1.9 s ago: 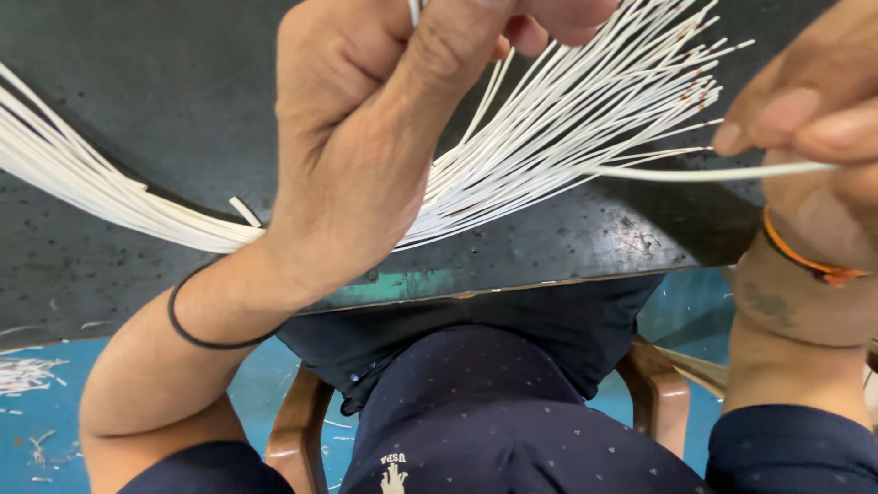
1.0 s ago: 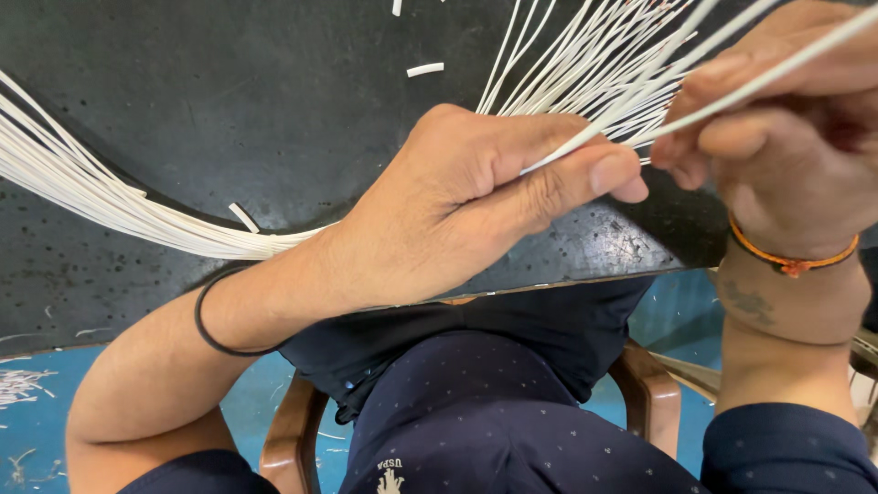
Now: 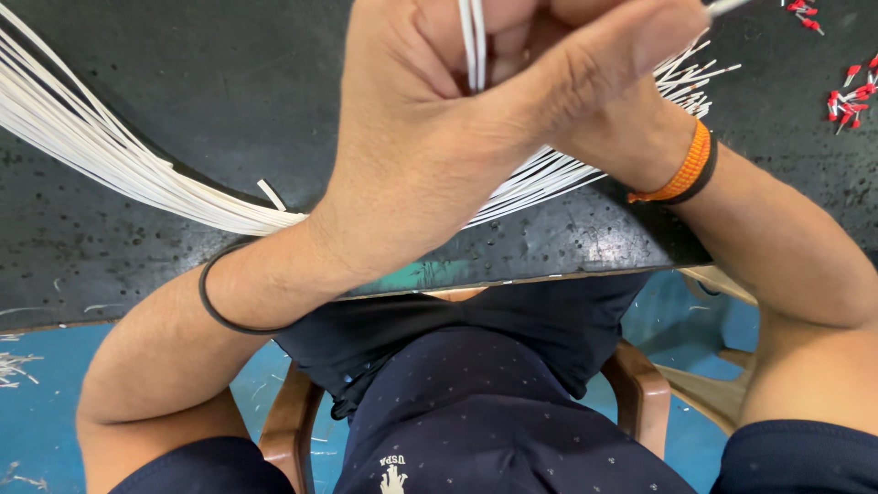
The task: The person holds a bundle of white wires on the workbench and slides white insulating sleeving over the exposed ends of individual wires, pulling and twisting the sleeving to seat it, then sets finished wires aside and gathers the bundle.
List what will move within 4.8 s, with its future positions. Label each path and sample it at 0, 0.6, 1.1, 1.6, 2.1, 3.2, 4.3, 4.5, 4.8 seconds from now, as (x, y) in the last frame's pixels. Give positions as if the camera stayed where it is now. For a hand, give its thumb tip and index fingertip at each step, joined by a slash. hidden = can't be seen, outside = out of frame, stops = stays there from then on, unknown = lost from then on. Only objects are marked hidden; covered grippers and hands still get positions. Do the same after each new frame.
few white wires: (475, 55) (445, 26) (442, 28) (506, 41) (512, 52) (509, 51) (510, 52) (508, 46) (518, 48)
short white sleeve: hidden (717, 90) (717, 102) hidden hidden hidden hidden hidden (755, 79)
left hand: (617, 59)/(611, 100) outside/(562, 47) (570, 13)/(548, 35) (588, 41)/(548, 58) (575, 60)/(555, 59) (574, 61)/(554, 58) (573, 58)/(550, 56) (580, 42)/(549, 50) (592, 46)/(565, 46)
right hand: (502, 119)/(508, 62) (704, 103)/(745, 50) (702, 135)/(745, 99) (830, 76)/(824, 39) (855, 76)/(848, 44) (842, 82)/(829, 54) (856, 82)/(837, 59) (827, 88)/(804, 72) (788, 101)/(763, 90)

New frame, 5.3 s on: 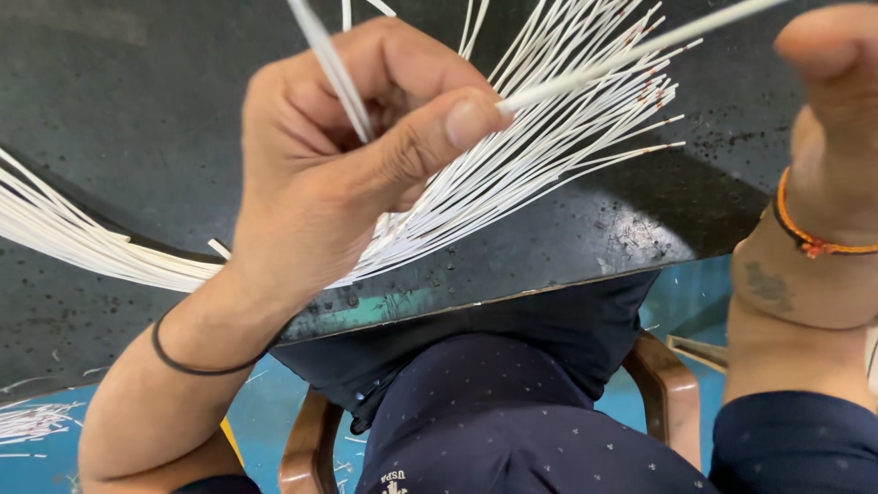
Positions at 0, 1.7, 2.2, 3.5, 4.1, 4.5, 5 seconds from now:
few white wires: (359, 121) (398, 83) (549, 153) (263, 122) (253, 145) (249, 138) (321, 138)
short white sleeve: hidden hidden hidden hidden (643, 74) (675, 38) (708, 29)
left hand: (463, 122)/(466, 131) (459, 115)/(513, 93) (534, 184)/(580, 151) (340, 81)/(378, 142) (422, 83)/(432, 98) (409, 87)/(402, 119) (411, 123)/(377, 154)
right hand: (794, 39)/(768, 32) (729, 30)/(718, 60) (650, 101)/(648, 73) (433, 54)/(441, 44) (636, 109)/(665, 76) (674, 82)/(703, 57) (740, 55)/(759, 29)

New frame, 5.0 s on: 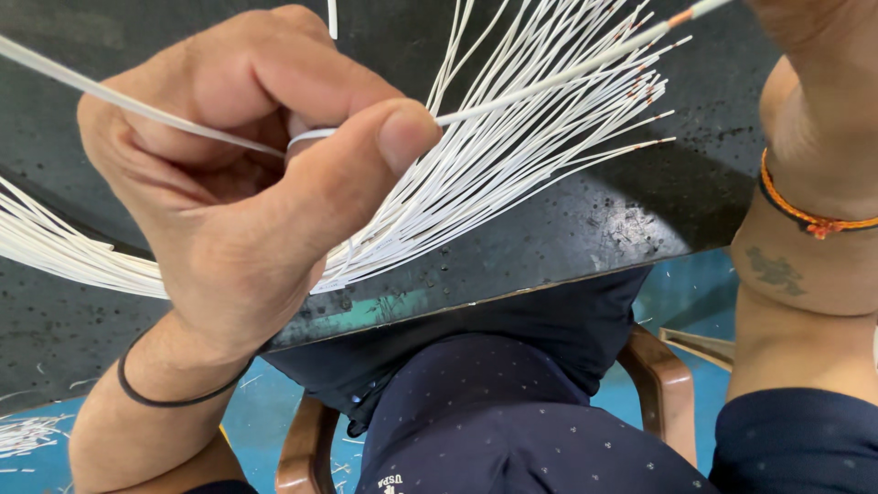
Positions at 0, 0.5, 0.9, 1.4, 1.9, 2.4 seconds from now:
short white sleeve: (699, 20) (731, 11) (757, 3) (761, 6) (765, 9) (674, 40)
left hand: (405, 118)/(371, 151) (413, 118)/(383, 144) (412, 109)/(376, 150) (413, 116)/(372, 155) (410, 110)/(374, 146) (421, 93)/(396, 121)
right hand: (731, 46)/(749, 20) (755, 47)/(753, 22) (773, 45)/(754, 19) (794, 40)/(755, 17) (788, 37)/(740, 11) (741, 60)/(699, 44)

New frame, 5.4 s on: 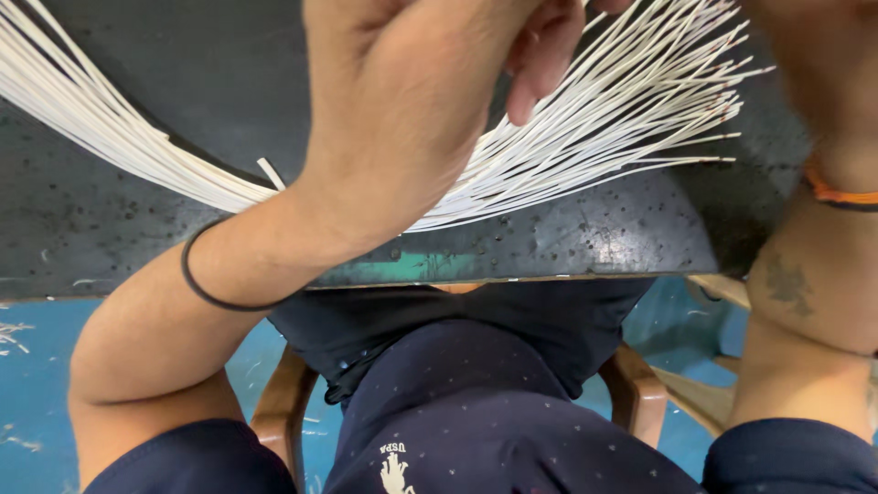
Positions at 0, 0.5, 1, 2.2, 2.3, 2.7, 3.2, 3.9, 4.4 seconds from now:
few white wires: hidden hidden hidden outside outside (726, 22) (724, 36) (724, 58) (714, 39)
short white sleeve: hidden hidden hidden outside outside outside outside (810, 79) (769, 32)

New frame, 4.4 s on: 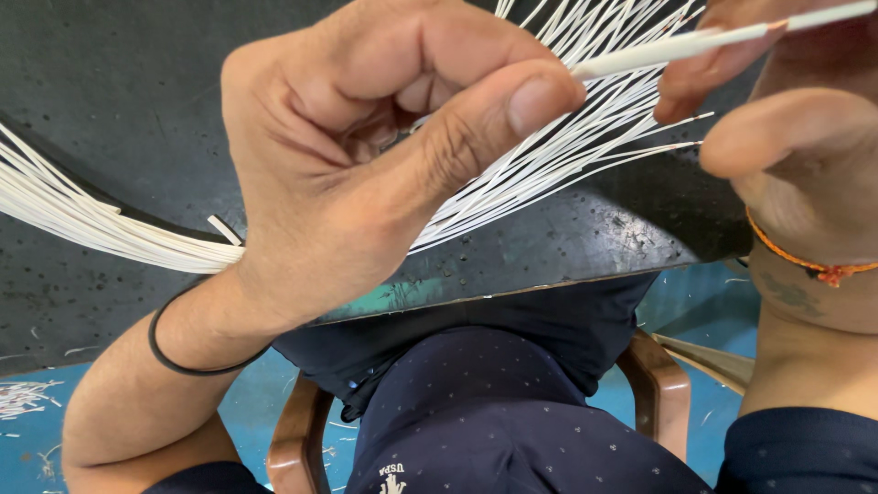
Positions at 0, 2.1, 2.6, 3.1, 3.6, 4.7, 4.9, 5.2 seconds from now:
left hand: (533, 96)/(530, 107) (492, 256)/(482, 123) (443, 224)/(484, 97) (441, 229)/(489, 124) (451, 216)/(486, 96) (460, 189)/(491, 82) (463, 196)/(478, 91) (460, 202)/(470, 110)
right hand: (724, 132)/(733, 114) outside (658, 281)/(669, 253) (605, 274)/(606, 214) (611, 236)/(605, 177) (652, 270)/(648, 196) (647, 258)/(646, 166) (643, 250)/(640, 155)

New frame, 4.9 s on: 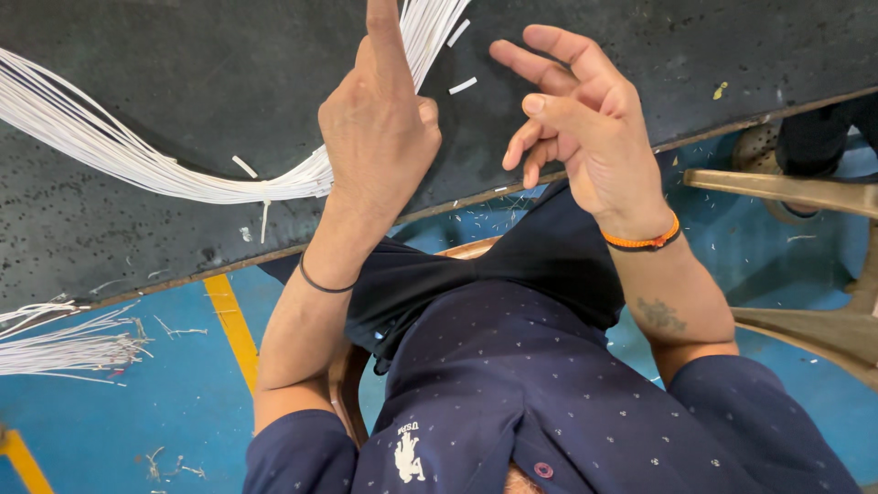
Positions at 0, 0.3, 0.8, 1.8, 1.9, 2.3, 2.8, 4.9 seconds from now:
left hand: (413, 101)/outside (406, 100)/outside (399, 102)/outside (404, 90)/(406, 25) (401, 78)/(407, 24) (409, 77)/(411, 18) (407, 75)/outside (375, 202)/(323, 176)
right hand: (541, 104)/(531, 37) (535, 97)/(524, 29) (492, 117)/(478, 69) (626, 76)/(610, 15) (639, 77)/(626, 24) (641, 81)/(640, 47) (571, 111)/(570, 62) unknown

